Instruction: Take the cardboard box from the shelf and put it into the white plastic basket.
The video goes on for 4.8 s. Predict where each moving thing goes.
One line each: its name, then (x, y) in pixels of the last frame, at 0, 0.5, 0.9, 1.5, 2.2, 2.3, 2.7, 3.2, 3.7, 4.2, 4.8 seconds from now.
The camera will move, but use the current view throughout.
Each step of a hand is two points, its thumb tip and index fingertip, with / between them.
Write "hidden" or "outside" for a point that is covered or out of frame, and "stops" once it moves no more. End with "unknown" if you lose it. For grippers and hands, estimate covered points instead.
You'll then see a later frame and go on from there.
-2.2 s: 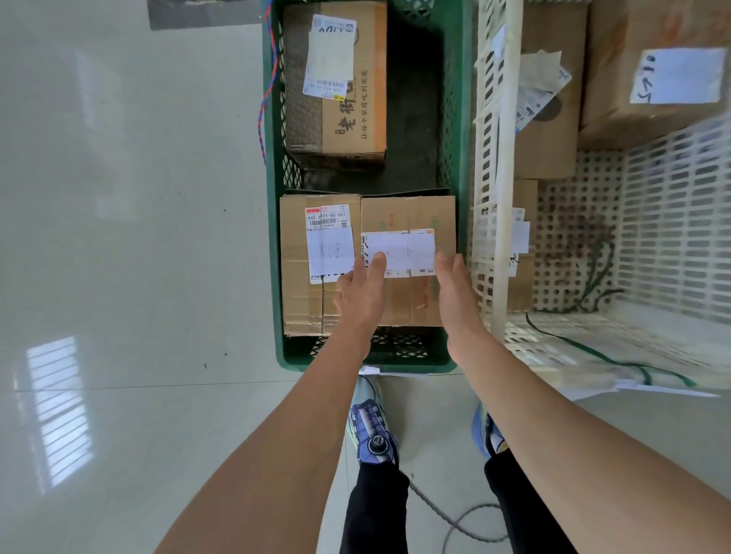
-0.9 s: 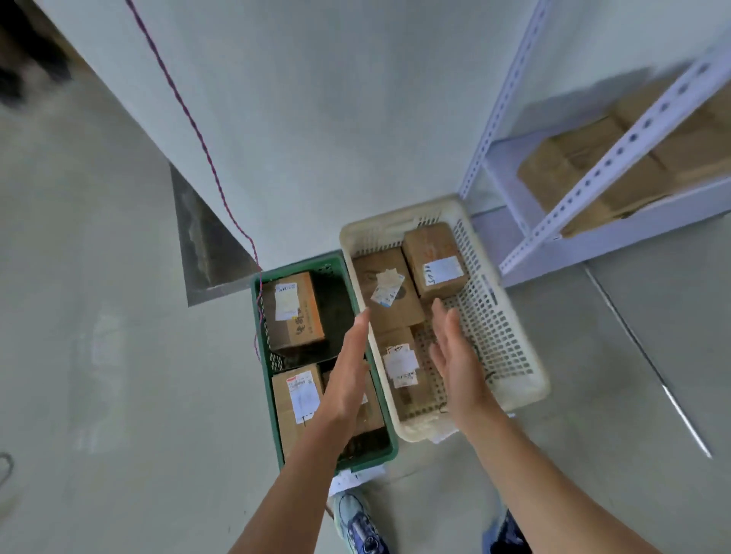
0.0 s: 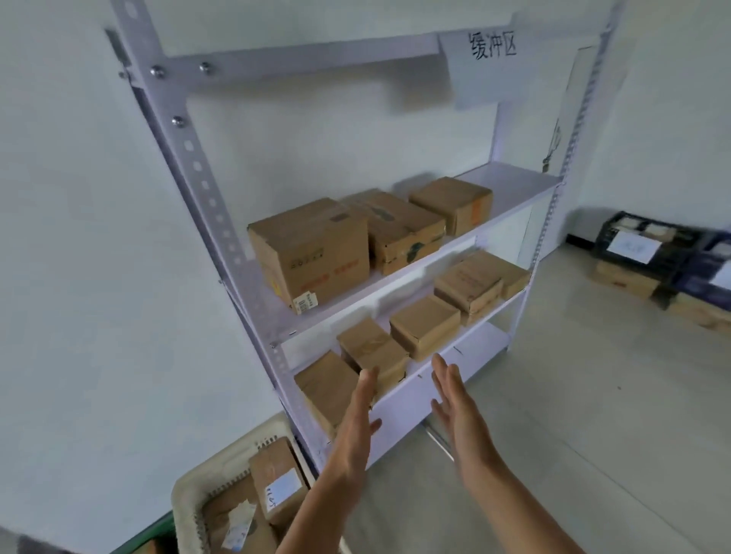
cardboard box with orange tape: (451, 204) (451, 204) (451, 204) (451, 204) (461, 175) (463, 177) (466, 173) (467, 199) (480, 176) (497, 176) (461, 285)
left hand: (366, 365)/(380, 357) (456, 222)/(464, 226) (472, 174)/(458, 198) (442, 181)/(427, 200) (442, 164)/(432, 177) (443, 169)/(440, 179) (444, 165)/(442, 176) (446, 195)/(450, 199) (464, 184)/(448, 185) (483, 182)/(449, 191) (452, 322)/(404, 319)
right hand: (450, 367)/(433, 348) (537, 241)/(515, 239) (535, 190)/(519, 196) (489, 164)/(475, 181) (501, 146)/(470, 168) (501, 150)/(471, 173) (502, 149)/(479, 171) (499, 170)/(474, 187) (519, 158)/(490, 164) (537, 155)/(507, 159) (498, 243)/(469, 255)

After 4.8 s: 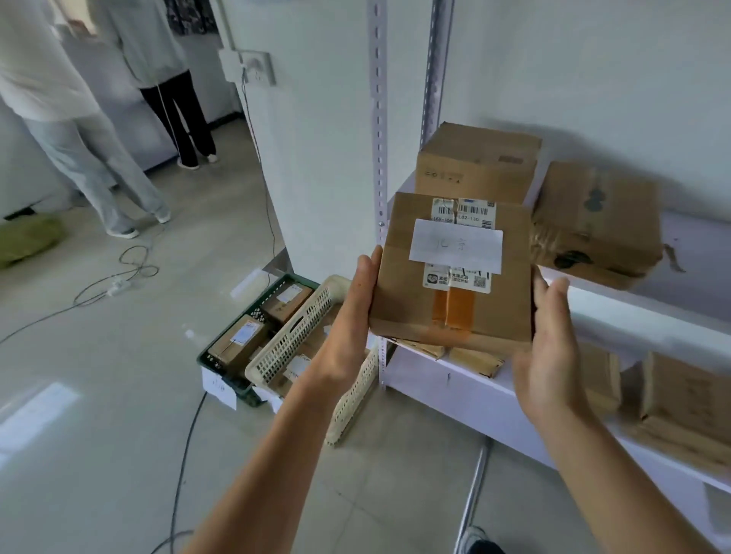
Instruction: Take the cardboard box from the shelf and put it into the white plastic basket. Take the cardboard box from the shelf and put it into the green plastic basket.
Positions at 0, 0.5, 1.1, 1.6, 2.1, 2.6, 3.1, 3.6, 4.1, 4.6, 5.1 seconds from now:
cardboard box with orange tape: (455, 271) (316, 263) (304, 308) (318, 366) (327, 379) (329, 377) (325, 372) stops
left hand: (368, 260)/(389, 249) (254, 243)/(289, 242) (272, 285)/(286, 303) (301, 350)/(306, 362) (318, 364)/(313, 376) (322, 374)/(316, 374) (320, 363)/(319, 367) (317, 302)/(328, 312) (333, 282)/(348, 283) (424, 258)/(451, 260) (562, 185)/(548, 188)
right hand: (549, 275)/(499, 254) (372, 262)/(354, 255) (331, 302)/(329, 307) (336, 361)/(338, 374) (344, 377)/(346, 389) (345, 378)/(347, 389) (345, 367)/(346, 381) (348, 322)/(350, 326) (379, 300)/(382, 300) (531, 308)/(525, 296) outside/(704, 234)

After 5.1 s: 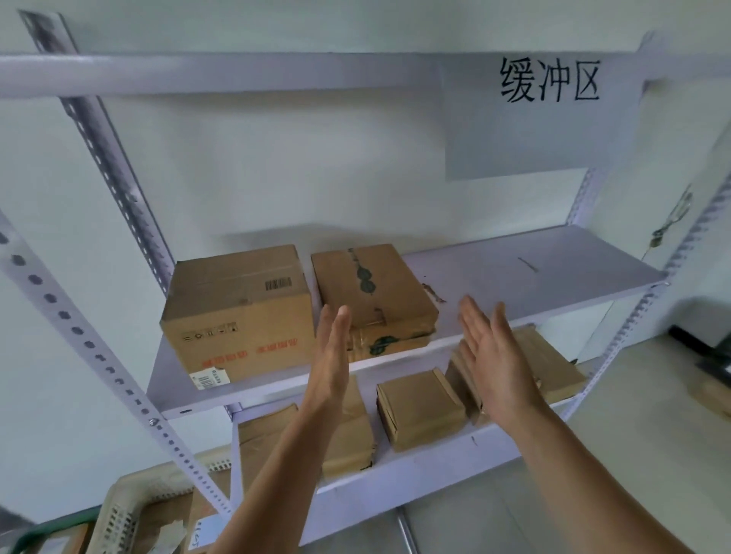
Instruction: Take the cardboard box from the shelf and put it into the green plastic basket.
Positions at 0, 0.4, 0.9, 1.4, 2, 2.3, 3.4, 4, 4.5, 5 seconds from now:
flat cardboard box with green leaf print: (373, 297) (373, 297) (385, 261) (395, 257) (403, 242) (404, 294) (428, 297) (406, 404) (255, 531) outside
left hand: (346, 306)/(330, 297) (338, 283)/(321, 295) (336, 253)/(339, 268) (337, 253)/(351, 260) (329, 251)/(356, 263) (333, 278)/(366, 297) (356, 308)/(362, 290) (295, 439)/(310, 396) unknown
right hand: (493, 301)/(459, 292) (457, 262)/(437, 272) (452, 228)/(417, 248) (466, 236)/(430, 250) (475, 229)/(436, 243) (466, 253)/(433, 281) (493, 268)/(454, 264) (506, 353)/(439, 336) unknown

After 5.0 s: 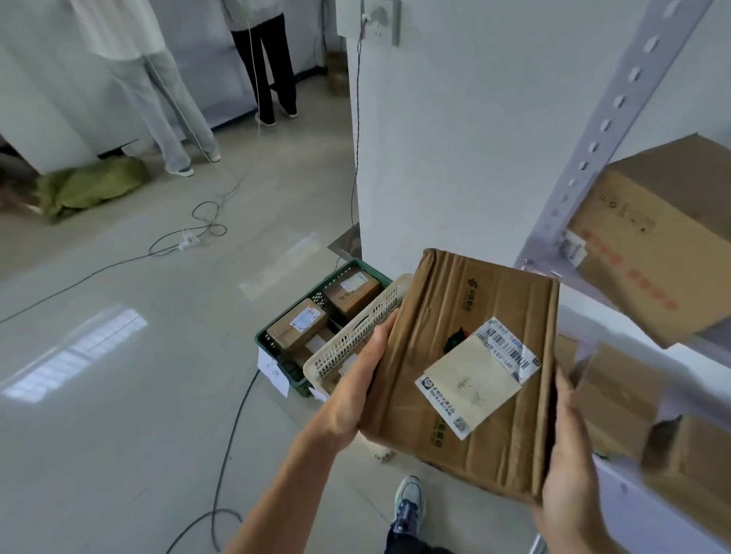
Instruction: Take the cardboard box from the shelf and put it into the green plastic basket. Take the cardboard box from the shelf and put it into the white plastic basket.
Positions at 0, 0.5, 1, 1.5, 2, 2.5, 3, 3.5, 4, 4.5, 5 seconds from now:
flat cardboard box with green leaf print: (465, 371) (344, 314) (294, 305) (332, 294) (347, 283) (349, 280) stops
left hand: (386, 330)/(412, 313) (300, 277)/(317, 290) (273, 277)/(279, 288) (318, 273)/(322, 281) (338, 276)/(339, 275) (333, 286)/(337, 283) (337, 256)/(345, 261) (339, 209)/(359, 216) (381, 233)/(424, 238) (582, 186)/(625, 185) outside
right hand: (565, 387)/(542, 351) (390, 289)/(385, 295) (314, 297)/(324, 314) (343, 290)/(352, 301) (354, 282)/(363, 291) (355, 281)/(362, 286) (365, 266)/(374, 270) (385, 236)/(399, 238) (441, 264)/(480, 257) outside outside

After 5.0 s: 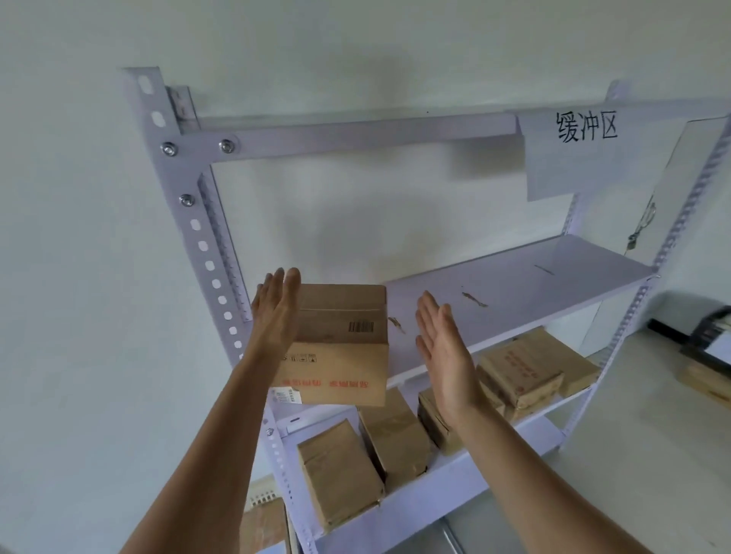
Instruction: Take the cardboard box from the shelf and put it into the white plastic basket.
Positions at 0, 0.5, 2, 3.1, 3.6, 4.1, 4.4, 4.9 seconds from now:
cardboard box with red print and red-yellow tape: (333, 343) (349, 340) (371, 321) (371, 316) (373, 322) (416, 425) (416, 513) outside
left hand: (295, 273)/(284, 265) (308, 268)/(286, 289) (302, 308)/(324, 314) (299, 312)/(326, 311) (296, 345)/(317, 323) (313, 460)/(326, 419) outside/(317, 502) outside
right hand: (437, 309)/(422, 292) (416, 282)/(386, 280) (429, 268)/(395, 288) (430, 275)/(389, 292) (454, 307)/(416, 312) (508, 377)/(456, 379) (507, 435)/(456, 437) (386, 506)/(337, 509)

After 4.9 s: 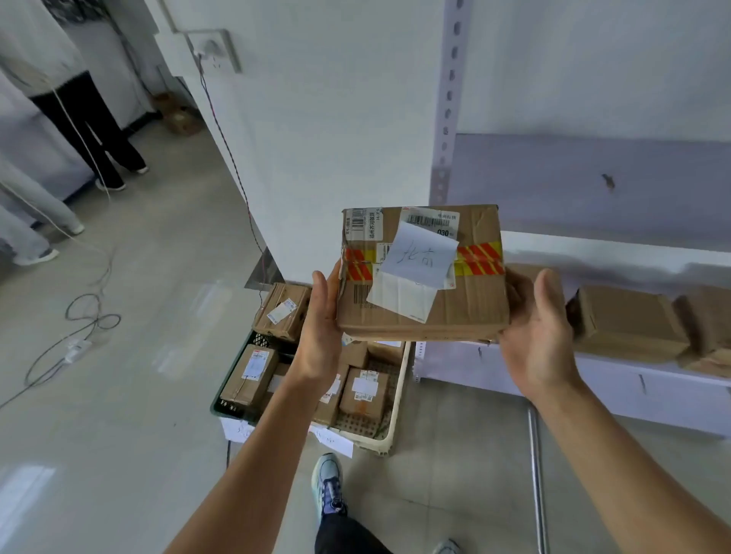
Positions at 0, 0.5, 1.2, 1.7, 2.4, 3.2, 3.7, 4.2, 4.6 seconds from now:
cardboard box with red print and red-yellow tape: (421, 273) (317, 295) (336, 326) (350, 303) stops
left hand: (314, 273)/(357, 263) (255, 280)/(285, 277) (306, 314)/(320, 322) (332, 290)/(329, 299) (337, 299)/(335, 302) (336, 272)/(339, 276) (331, 224)/(348, 229) (462, 267)/(473, 275) (698, 346)/(704, 361)
right hand: (532, 265)/(482, 264) (368, 285)/(351, 290) (363, 320)/(355, 326) (373, 299)/(366, 305) (376, 299)/(366, 302) (377, 279)/(377, 281) (373, 230)/(376, 234) (570, 294)/(543, 278) outside

